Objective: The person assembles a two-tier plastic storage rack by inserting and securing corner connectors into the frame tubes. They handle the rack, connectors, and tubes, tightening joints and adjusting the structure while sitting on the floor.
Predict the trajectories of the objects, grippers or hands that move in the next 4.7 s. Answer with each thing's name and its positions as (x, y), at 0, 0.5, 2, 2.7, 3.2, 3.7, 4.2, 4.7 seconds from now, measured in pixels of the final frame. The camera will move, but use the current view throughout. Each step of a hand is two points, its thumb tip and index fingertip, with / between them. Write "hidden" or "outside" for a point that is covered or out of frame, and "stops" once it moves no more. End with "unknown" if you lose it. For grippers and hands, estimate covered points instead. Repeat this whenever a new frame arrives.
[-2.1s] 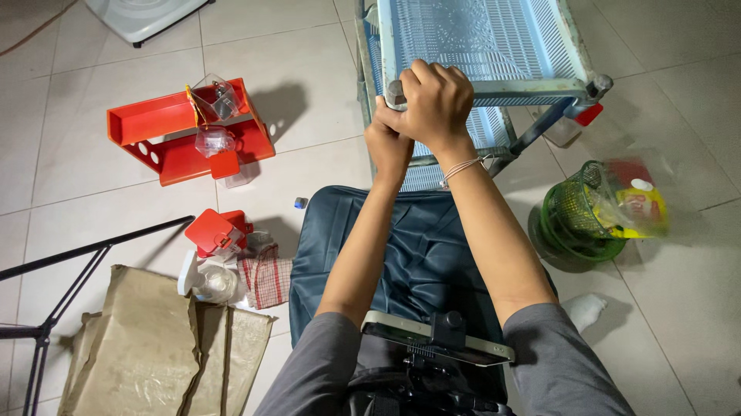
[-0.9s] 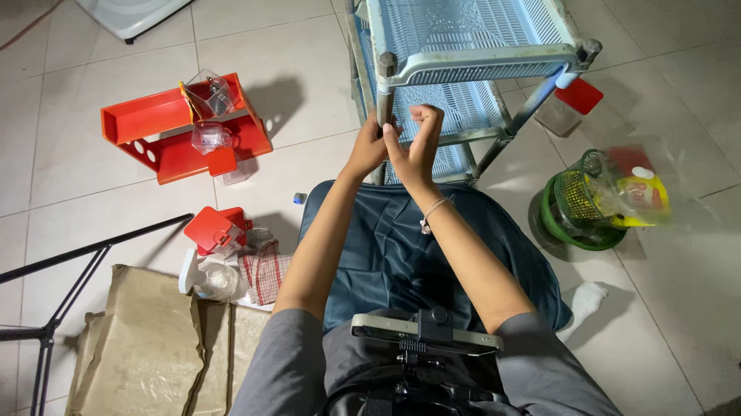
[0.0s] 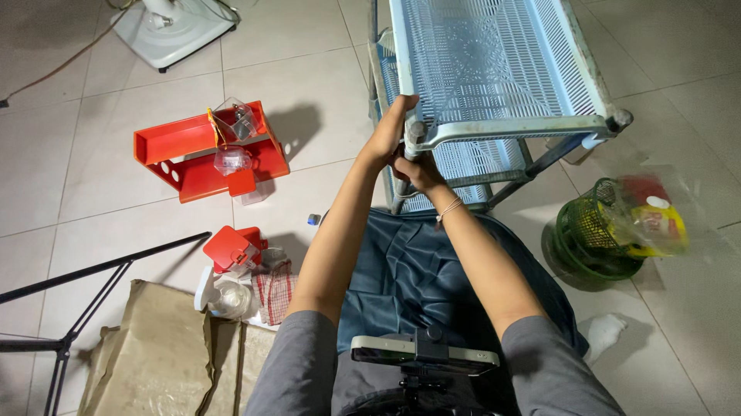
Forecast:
light blue perforated plastic tray: (496, 55) (492, 63) (497, 84) (494, 89) (498, 87) (493, 78) stops
light blue tiered storage rack: (463, 159) (463, 166) (466, 176) stops
right hand: (394, 162)/(399, 164) (389, 147)/(392, 150) (385, 156)/(393, 146) (385, 172)/(383, 169) (387, 175)/(393, 175) (383, 156)/(391, 149) (384, 163)/(387, 158) (385, 169)/(387, 173)

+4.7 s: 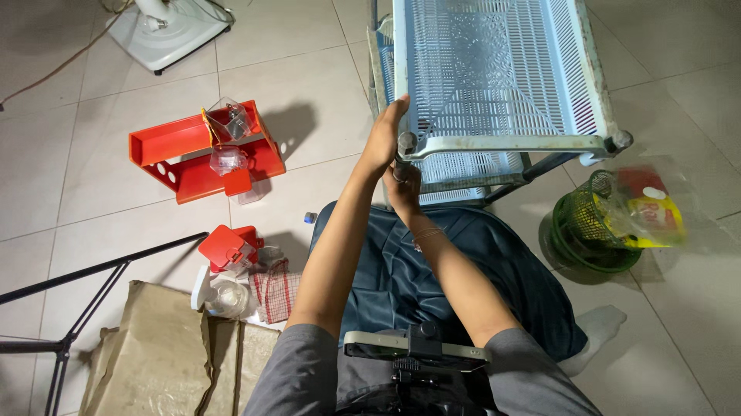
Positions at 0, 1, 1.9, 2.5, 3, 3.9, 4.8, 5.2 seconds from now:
light blue perforated plastic tray: (496, 67) (497, 57) (498, 55) (513, 48) (403, 69) (348, 159) (341, 162) (318, 162)
light blue tiered storage rack: (469, 169) (472, 155) (472, 154) (472, 148) (467, 132) stops
left hand: (398, 100)/(410, 98) (406, 91)/(416, 88) (420, 105)/(429, 100) (425, 96)/(434, 90) (350, 158)/(357, 143) (306, 224)/(310, 210) (297, 221)/(305, 221) (284, 218)/(298, 216)
right hand: (385, 164)/(387, 169) (399, 159)/(403, 166) (395, 159)/(402, 154) (398, 153)/(400, 162) (399, 154)/(405, 147) (351, 215)/(376, 196) (318, 210)/(334, 205) (323, 205)/(336, 200)

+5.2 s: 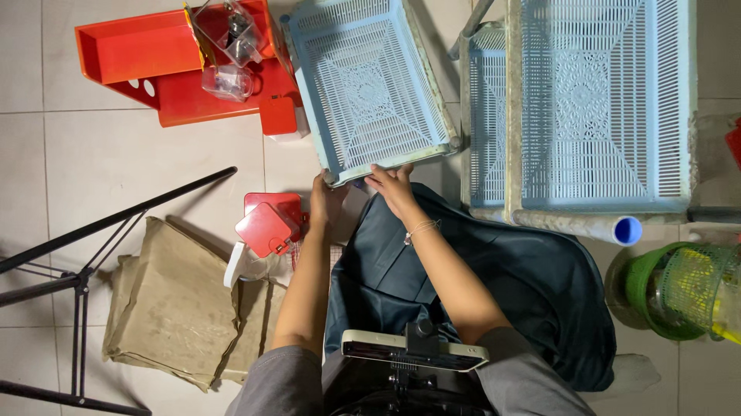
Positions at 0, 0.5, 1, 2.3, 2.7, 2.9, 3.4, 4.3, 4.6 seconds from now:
light blue perforated plastic tray: (365, 87) (392, 98) (481, 259) stops
light blue tiered storage rack: (585, 87) (585, 87) (585, 87) (573, 141) (553, 166) (547, 172) (561, 123) (541, 77) (545, 79)
gray-blue plastic tube: (577, 224) (577, 224) (577, 224) (575, 230) (549, 219) (554, 224) (578, 235) stops
left hand: (323, 170)/(337, 166) (334, 167)/(330, 158) (351, 175)/(337, 162) (522, 245)/(512, 206) (531, 225)/(519, 188) (521, 224)/(523, 191) (521, 227)/(532, 208) (520, 234)/(538, 204) (526, 238)/(540, 213)
right hand: (376, 167)/(389, 157) (393, 178)/(405, 157) (429, 197)/(424, 182) (530, 213)/(537, 223) (518, 193)/(519, 205) (522, 195)/(522, 208) (523, 222)/(541, 227) (521, 223)/(538, 225) (610, 263)/(614, 252)

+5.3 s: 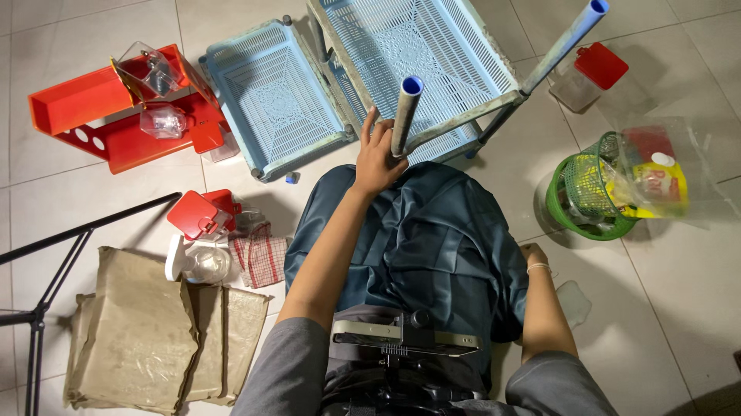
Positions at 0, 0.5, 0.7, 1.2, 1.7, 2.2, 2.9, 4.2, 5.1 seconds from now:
light blue tiered storage rack: (408, 55) (408, 55) (407, 56) (408, 57) (408, 51) (404, 53) (396, 39) (401, 58) (419, 77)
gray-blue plastic tube: (405, 116) (405, 116) (405, 116) (405, 116) (405, 116) (405, 116) (405, 116) (383, 108) (392, 98)
left hand: (406, 160)/(402, 132) (405, 164)/(401, 134) (405, 166)/(401, 134) (405, 168)/(402, 138) (400, 157)/(394, 123) (397, 163)/(392, 131) (395, 159)/(390, 129) (389, 157)/(386, 122) (394, 154)/(394, 127)
right hand: (515, 233)/(533, 235) (525, 241)/(538, 243) (527, 241)/(537, 243) (516, 242)/(519, 241) (519, 249)/(525, 247) (517, 244)/(525, 241) (520, 257)/(531, 252) (362, 107)/(380, 109) (369, 119)/(382, 124)

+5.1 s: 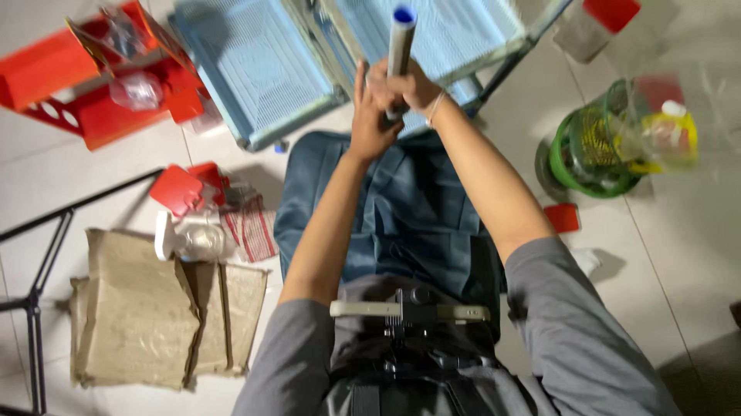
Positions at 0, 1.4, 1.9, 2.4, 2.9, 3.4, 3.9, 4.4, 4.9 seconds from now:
light blue tiered storage rack: (428, 32) (415, 10) (415, 10) (415, 10) (415, 10) outside outside outside outside
gray-blue plastic tube: (399, 58) (368, 96) (294, 108) (263, 68) stops
left hand: (399, 122)/(400, 92) (358, 145)/(360, 144) (319, 141)/(318, 142) (326, 149)/(310, 125) (389, 108)/(375, 60) (469, 82)/(470, 51) (415, 65)/(404, 56) (457, 112)/(454, 73) (420, 101)/(412, 73)
right hand: (372, 84)/(387, 88) (350, 109)/(357, 101) (310, 152)/(317, 130) (328, 140)/(333, 113) (392, 92)/(384, 55) (479, 79)/(495, 42) (481, 56)/(499, 39) (469, 56)/(473, 51) (404, 74)/(413, 69)

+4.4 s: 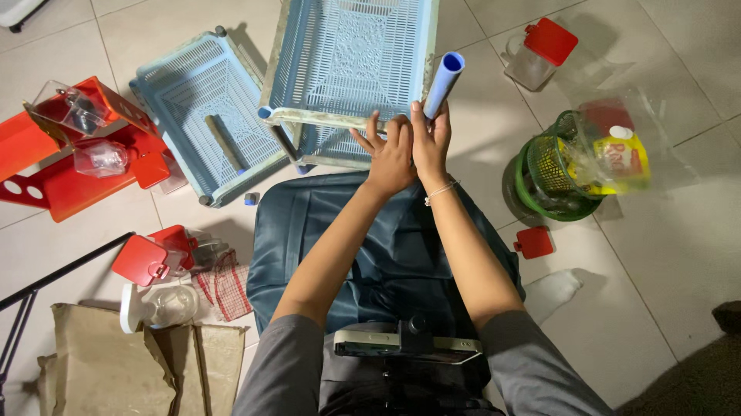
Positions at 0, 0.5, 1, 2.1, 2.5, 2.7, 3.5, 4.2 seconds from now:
light blue tiered storage rack: (357, 49) (370, 44) (392, 63) (420, 68) (416, 66) (423, 75) (424, 121) (424, 111)
left hand: (415, 156)/(407, 122) (378, 151)/(367, 126) (367, 147)/(364, 134) (371, 154)/(351, 125) (369, 155)/(352, 131) (369, 155)/(351, 131) (379, 152)/(333, 121) (373, 153)/(331, 119)
right hand: (417, 108)/(420, 103) (358, 128)/(367, 123) (344, 143)/(354, 135) (326, 122)/(345, 137) (326, 126)/(340, 135) (326, 128)/(340, 132) (332, 109)/(342, 127) (329, 112)/(342, 129)

